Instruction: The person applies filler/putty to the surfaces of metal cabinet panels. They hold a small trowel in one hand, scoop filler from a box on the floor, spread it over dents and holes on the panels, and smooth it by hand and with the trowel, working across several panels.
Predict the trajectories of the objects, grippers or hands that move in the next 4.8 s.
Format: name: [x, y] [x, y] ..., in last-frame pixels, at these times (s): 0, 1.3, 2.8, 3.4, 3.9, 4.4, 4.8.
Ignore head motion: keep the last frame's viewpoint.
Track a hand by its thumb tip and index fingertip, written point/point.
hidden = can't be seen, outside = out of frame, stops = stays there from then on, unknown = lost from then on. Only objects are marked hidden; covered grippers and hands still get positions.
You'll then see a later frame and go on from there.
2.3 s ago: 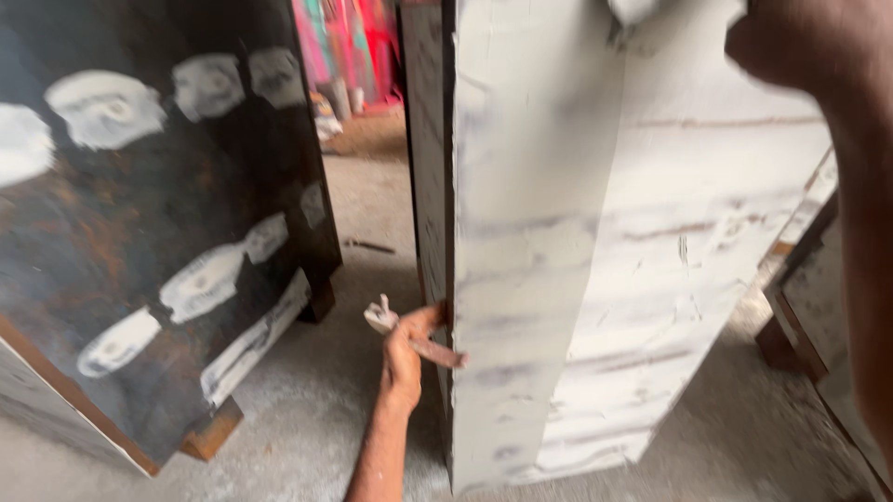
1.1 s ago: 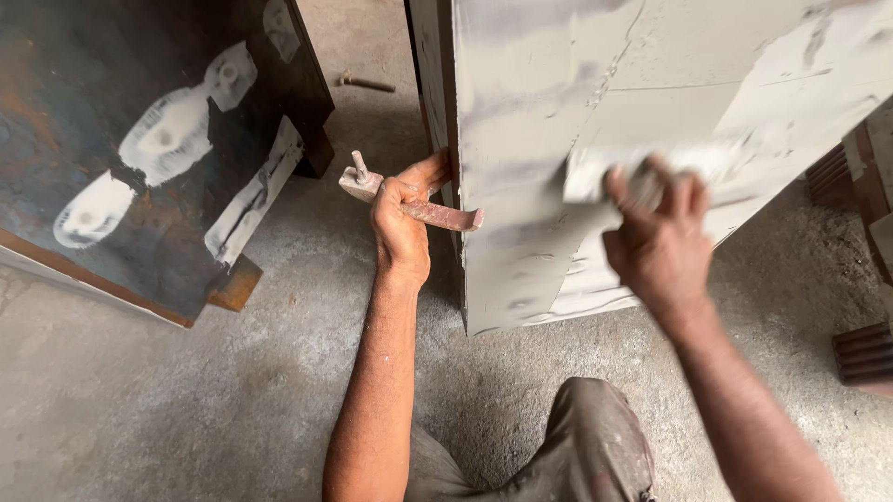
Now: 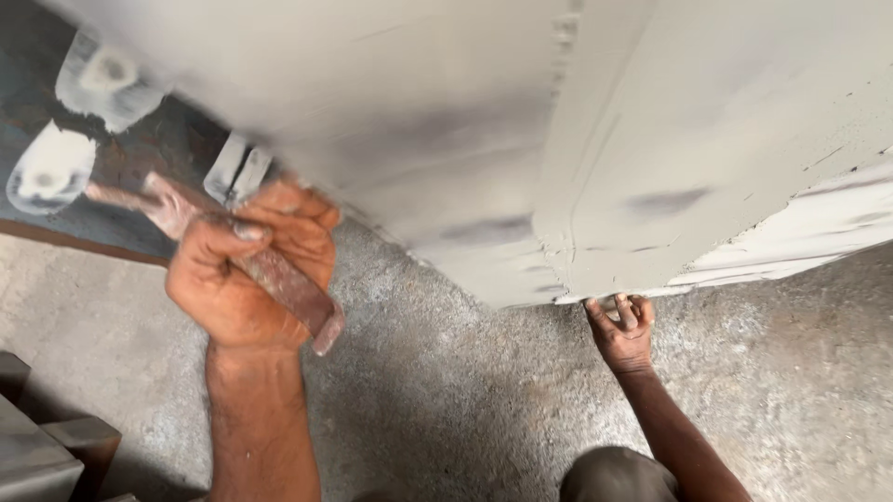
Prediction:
wide metal putty scraper: [617, 296] [766, 265] outside hidden hidden hidden hidden
rusty bent metal handle with pin: [234, 254] [376, 216] [247, 306] [280, 274] [364, 115] [401, 73] [369, 82]
left hand: [241, 224]/[254, 250] [372, 191]/[400, 179] [227, 268]/[311, 263] [241, 224]/[321, 154] [328, 70]/outside [360, 22]/outside [304, 42]/outside
right hand: [587, 297]/[573, 282] [726, 314]/[768, 264] unknown

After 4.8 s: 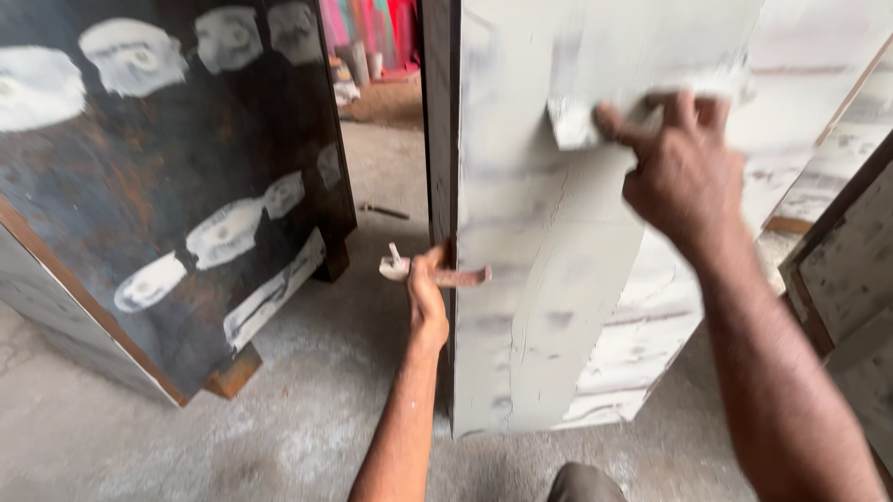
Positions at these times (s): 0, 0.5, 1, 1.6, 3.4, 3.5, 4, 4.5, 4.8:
wide metal putty scraper: [642, 114] [584, 315] [555, 413] [575, 473] outside outside [672, 254] [606, 390] [586, 428]
rusty bent metal handle with pin: [435, 275] [432, 281] [409, 311] [392, 328] [415, 271] [416, 271] [413, 272] [384, 290] [368, 314]
left hand: [422, 256]/[456, 239] [426, 264]/[458, 240] [408, 287]/[435, 261] [390, 321]/[413, 299] [411, 253]/[430, 226] [411, 252]/[431, 231] [423, 252]/[441, 228] [386, 275]/[409, 246] [364, 295]/[376, 311]
right hand: [664, 163]/[601, 119] [585, 355]/[549, 324] [548, 443]/[522, 416] outside/[549, 470] outside outside [659, 301]/[636, 264] [584, 411]/[579, 390] [568, 444]/[560, 421]

